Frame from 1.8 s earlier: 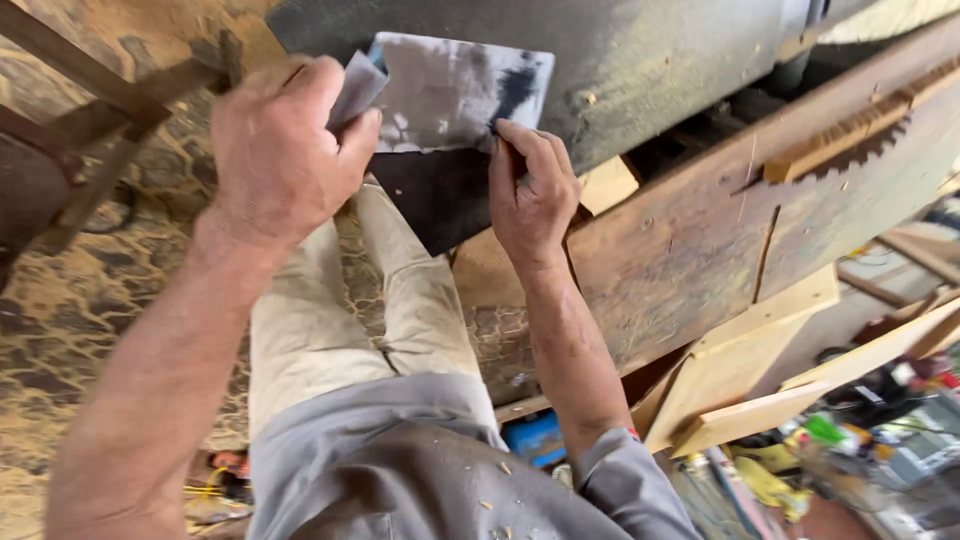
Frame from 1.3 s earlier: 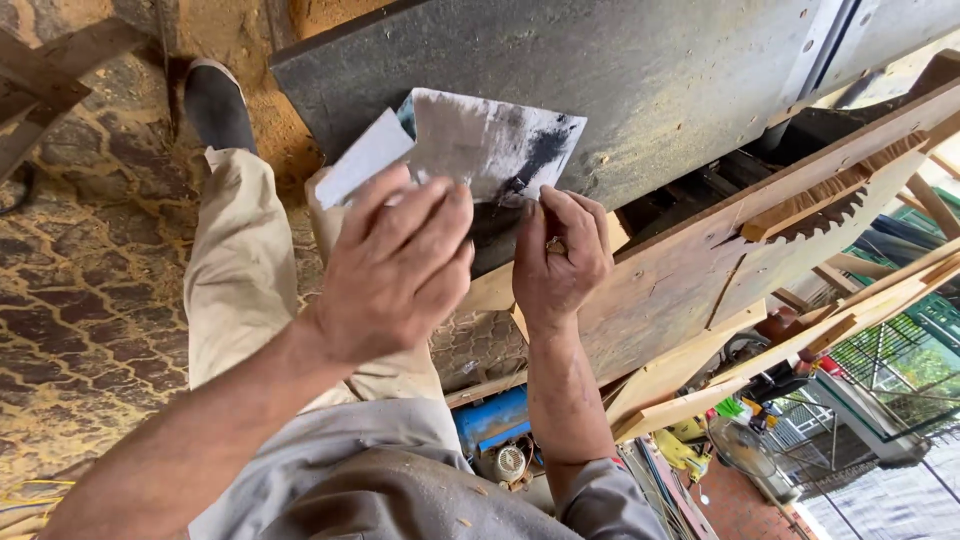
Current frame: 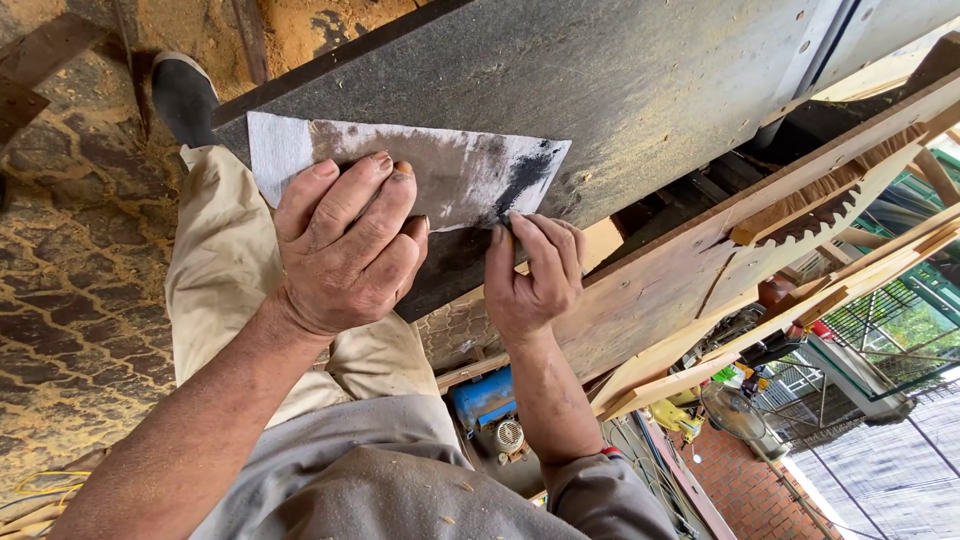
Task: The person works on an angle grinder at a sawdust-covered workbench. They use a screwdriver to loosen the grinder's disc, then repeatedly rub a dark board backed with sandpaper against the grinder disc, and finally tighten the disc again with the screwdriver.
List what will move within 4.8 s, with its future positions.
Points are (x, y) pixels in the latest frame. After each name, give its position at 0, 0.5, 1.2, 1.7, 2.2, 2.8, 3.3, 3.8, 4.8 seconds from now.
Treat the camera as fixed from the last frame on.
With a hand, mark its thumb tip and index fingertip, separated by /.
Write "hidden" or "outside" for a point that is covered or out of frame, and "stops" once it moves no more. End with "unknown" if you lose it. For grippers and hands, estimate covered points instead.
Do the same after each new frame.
worn sandpaper sheet: (411, 165) (409, 154) (395, 156) (391, 147) (394, 139) (351, 107) (329, 202) (340, 177) (340, 177)
small black piece: (506, 220) (517, 194) (514, 195) (516, 188) (532, 163) (510, 181) (471, 198) (468, 204) hidden
left hand: (419, 213)/(399, 238) (423, 209)/(399, 232) (418, 214)/(408, 230) (422, 224)/(405, 222) (427, 219)/(408, 217) (487, 214)/(463, 223) (430, 248)/(414, 235) (431, 240)/(413, 227) (435, 241)/(420, 223)
right hand: (503, 226)/(514, 216) (523, 193)/(527, 187) (514, 196)/(526, 189) (522, 192)/(528, 184) (526, 175)/(537, 173) (520, 184)/(528, 185) (477, 197)/(482, 190) stops

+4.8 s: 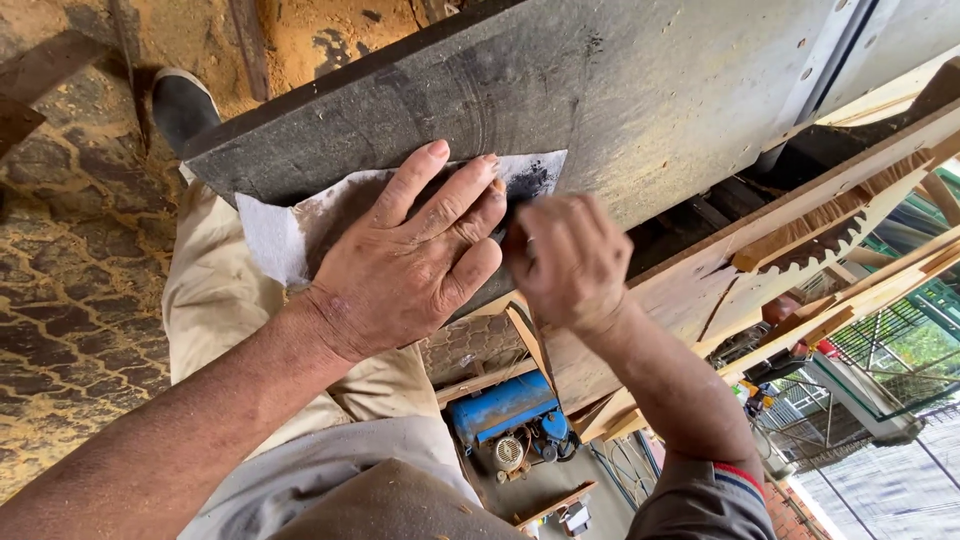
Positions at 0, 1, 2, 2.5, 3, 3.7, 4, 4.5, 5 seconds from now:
small black piece: hidden hidden (549, 254) (543, 238) (526, 205) (542, 187) hidden hidden hidden
left hand: (487, 257)/(469, 238) (483, 261)/(467, 244) (489, 257)/(473, 240) (484, 257)/(467, 241) (495, 255)/(474, 236) (496, 249)/(475, 233) (495, 244)/(475, 230) stops
right hand: (525, 207)/(529, 202) (520, 202)/(527, 203) (555, 261)/(553, 256) (550, 251)/(551, 239) (528, 205)/(543, 202) (539, 189)/(549, 188) (532, 200)/(542, 195) (525, 207)/(536, 201) (522, 202)/(535, 196)

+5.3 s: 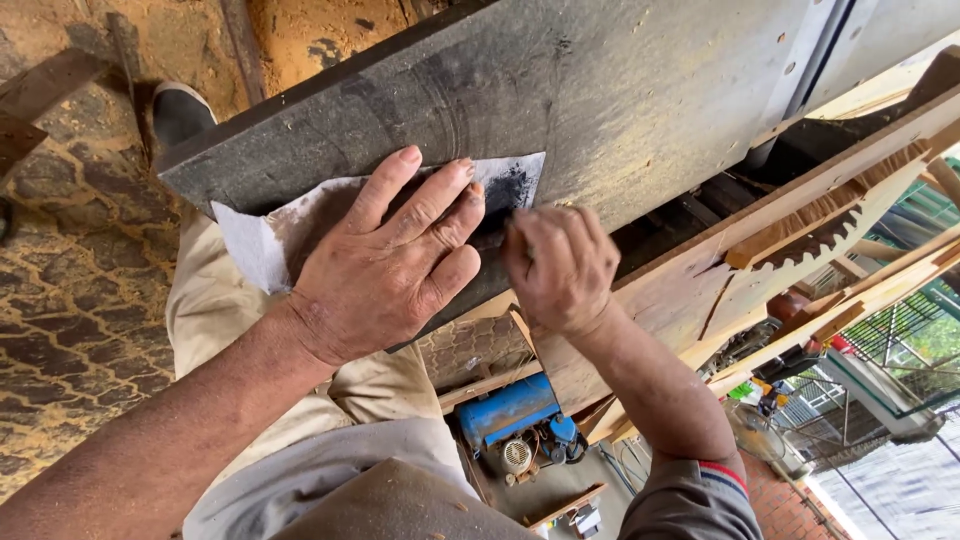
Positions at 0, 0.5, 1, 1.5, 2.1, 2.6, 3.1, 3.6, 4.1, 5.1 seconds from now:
worn sandpaper sheet: (374, 210) (374, 210) (374, 210) (374, 210) (374, 210) (374, 210) (374, 210) (374, 210) (374, 210) (344, 248)
small black piece: hidden hidden (534, 271) (562, 293) (526, 293) (306, 303) (200, 319) (209, 304) (207, 303) (517, 264)
left hand: (468, 258)/(445, 248) (465, 256)/(441, 245) (452, 258)/(435, 252) (458, 267)/(435, 264) (466, 278)/(451, 260) (296, 322)/(286, 298) (171, 329)/(142, 323) (170, 322)/(167, 293) (176, 321)/(157, 285) (410, 336)/(399, 299)
right hand: (517, 212)/(525, 208) (507, 211)/(518, 207) (553, 285)/(540, 274) (566, 309)/(556, 295) (536, 301)/(520, 296) (333, 298)/(315, 304) (201, 331)/(231, 315) (225, 309)/(227, 299) (246, 309)/(235, 303) (522, 266)/(530, 265)

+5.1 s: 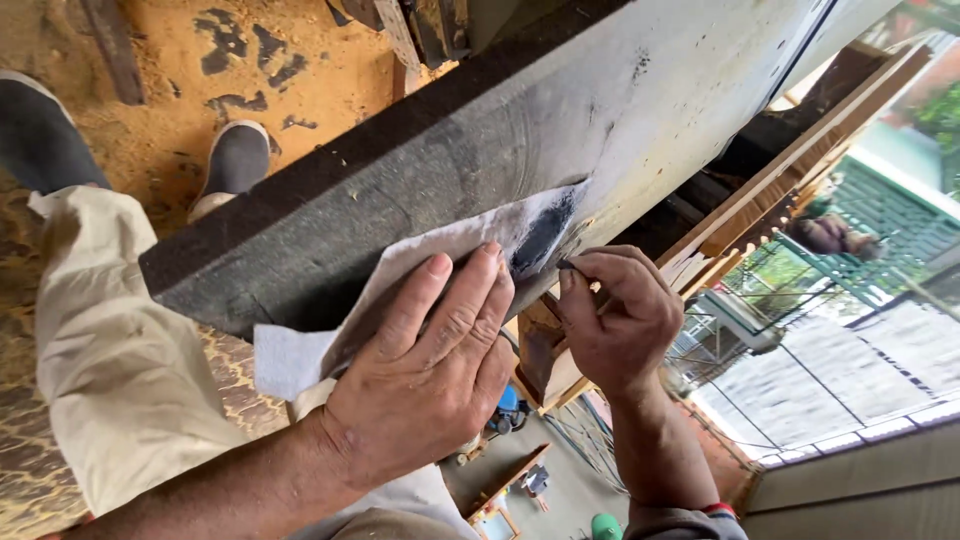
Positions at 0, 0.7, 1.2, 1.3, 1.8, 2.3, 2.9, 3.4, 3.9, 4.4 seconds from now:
worn sandpaper sheet: (427, 278) (431, 259) stops
small black piece: (566, 264) (551, 237) (538, 234) (522, 249) (535, 244) (546, 256) (569, 256) (582, 242) (569, 274) (563, 491)
left hand: (501, 350)/(479, 316) (499, 331)/(475, 307) (489, 330)/(478, 284) (489, 328)/(480, 280) (494, 332)/(472, 301) (510, 326)/(482, 313) (514, 326)/(482, 324) (525, 326)/(505, 288) (543, 347)/(521, 329) (564, 509)/(584, 519)
right hand: (571, 265)/(579, 264) (554, 248)/(562, 244) (540, 247)/(543, 253) (538, 248)/(541, 251) (536, 247)/(545, 244) (537, 265)/(566, 246) (563, 258)/(593, 256) (576, 248)/(591, 238) (561, 279)/(587, 271) (567, 465)/(557, 405)

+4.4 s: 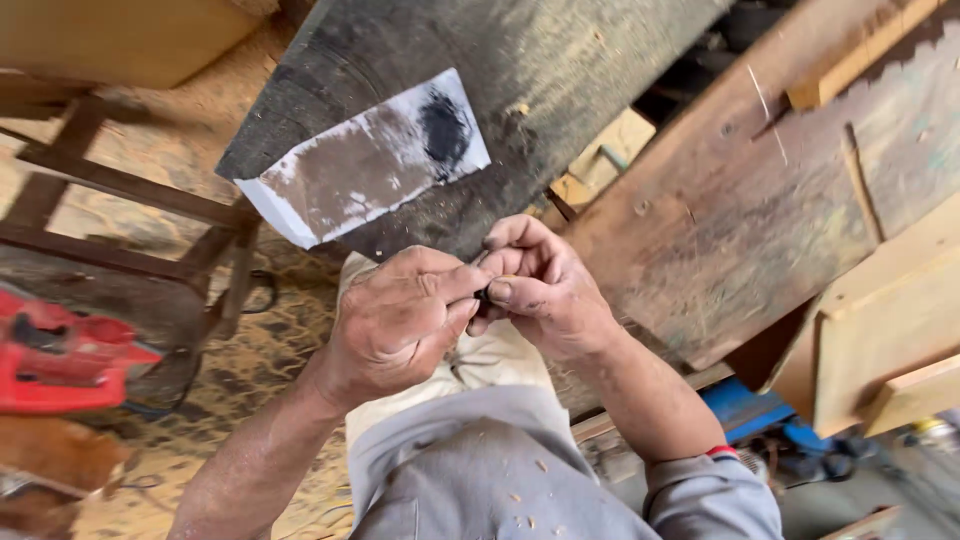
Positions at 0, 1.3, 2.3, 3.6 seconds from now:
left hand: (475, 302)/(469, 295) (264, 38)/(242, 31) outside outside
right hand: (500, 286)/(495, 239) (278, 174)/(291, 81) (196, 52)/outside (208, 28)/outside

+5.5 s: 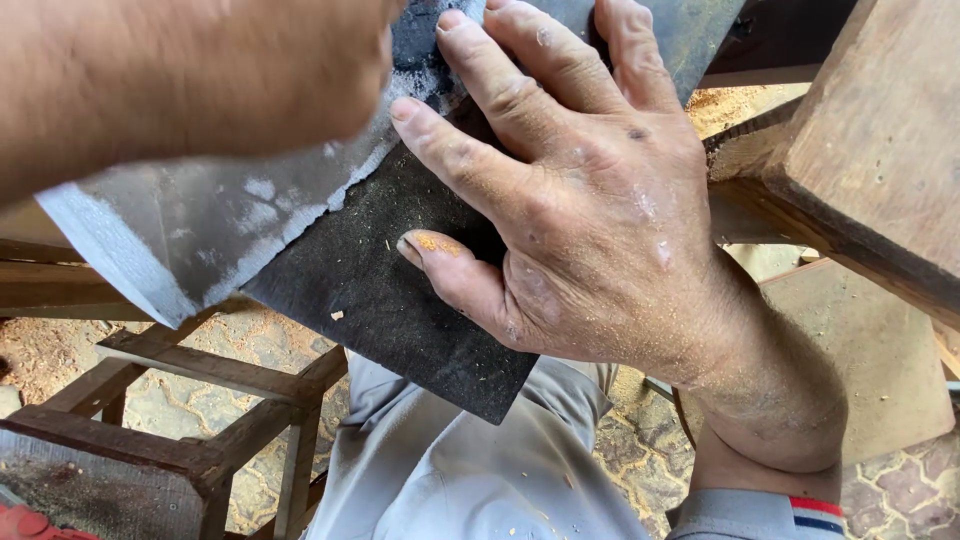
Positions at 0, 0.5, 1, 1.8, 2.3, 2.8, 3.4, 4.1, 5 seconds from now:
right hand: (425, 253)/(418, 122) (428, 241)/(430, 113) (437, 230)/(440, 99) (474, 233)/(472, 106) (474, 230)/(477, 116) (500, 215)/(510, 113) (504, 216)/(513, 116) (516, 209)/(528, 114) (517, 291)/(531, 206)

